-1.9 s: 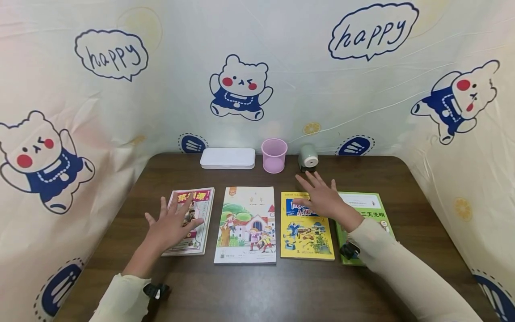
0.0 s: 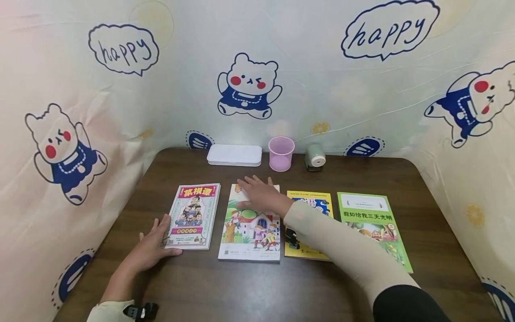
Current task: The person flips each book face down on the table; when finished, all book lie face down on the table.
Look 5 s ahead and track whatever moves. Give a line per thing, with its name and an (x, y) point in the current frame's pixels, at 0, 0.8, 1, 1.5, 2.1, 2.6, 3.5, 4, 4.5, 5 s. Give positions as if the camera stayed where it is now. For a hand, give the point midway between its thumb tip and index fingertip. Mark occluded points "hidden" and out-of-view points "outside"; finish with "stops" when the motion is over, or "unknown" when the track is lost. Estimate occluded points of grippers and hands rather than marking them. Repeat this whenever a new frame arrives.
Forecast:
right hand: (229, 193) (206, 194) (207, 195) (208, 197) (208, 197) (208, 196) (208, 197) (205, 194) (190, 184) (187, 171)

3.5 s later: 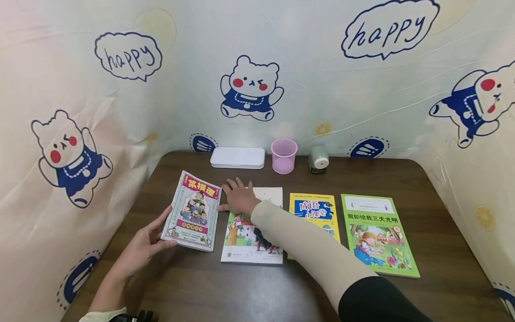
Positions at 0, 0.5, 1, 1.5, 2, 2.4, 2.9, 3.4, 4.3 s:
left hand: (167, 223) (171, 222) (175, 221) (182, 220) (180, 219) (180, 222) (192, 227) (193, 226) (202, 235)
right hand: (211, 197) (208, 195) (193, 184) (191, 170) (192, 169) (194, 172) (202, 174) (208, 180) (215, 193)

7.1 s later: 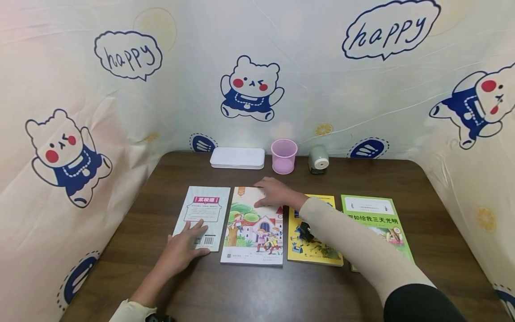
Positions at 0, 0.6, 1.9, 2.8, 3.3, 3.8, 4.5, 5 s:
right hand: (246, 195) (263, 196) (267, 197) (267, 196) (268, 196) (268, 196) (263, 193) (245, 178)

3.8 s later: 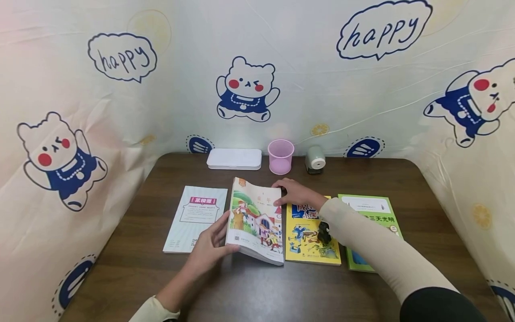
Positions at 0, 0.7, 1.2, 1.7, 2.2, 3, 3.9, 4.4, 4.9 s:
cream book with castle illustration: (256, 220) (255, 217) (253, 215) (244, 213) (238, 213) (248, 211) (253, 216) (254, 220) (259, 223)
left hand: (227, 227) (230, 224) (235, 229) (234, 230) (233, 232) (247, 226) (255, 233) (252, 249) (248, 255)
right hand: (265, 196) (260, 194) (242, 178) (235, 167) (232, 167) (246, 170) (256, 178) (262, 184) (269, 189)

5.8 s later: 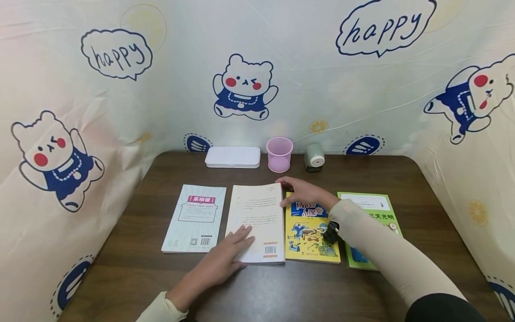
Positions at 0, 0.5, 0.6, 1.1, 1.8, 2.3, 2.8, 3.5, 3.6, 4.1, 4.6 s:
right hand: (270, 193) (265, 194) (265, 195) (265, 196) (267, 195) (270, 194) (279, 196) (295, 197) (298, 197) (310, 198) (315, 202)

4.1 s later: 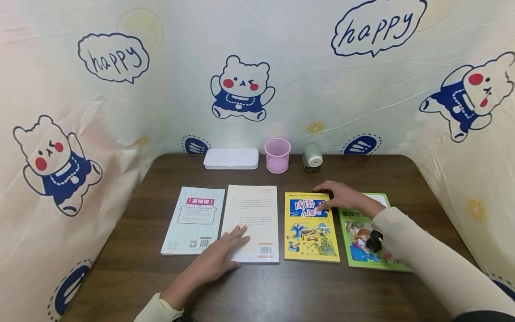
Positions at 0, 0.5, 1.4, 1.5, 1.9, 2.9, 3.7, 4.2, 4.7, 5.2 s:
yellow book with blue title: (310, 226) (310, 226) (310, 226) (310, 226) (309, 227) (312, 226) (312, 222) (312, 220) (309, 219) (304, 217)
left hand: (237, 252) (239, 251) (282, 245) (283, 247) (284, 249) (288, 240) (291, 225) stops
right hand: (308, 199) (313, 202) (312, 203) (313, 202) (313, 202) (313, 203) (314, 203) (313, 202) (306, 199) (295, 191)

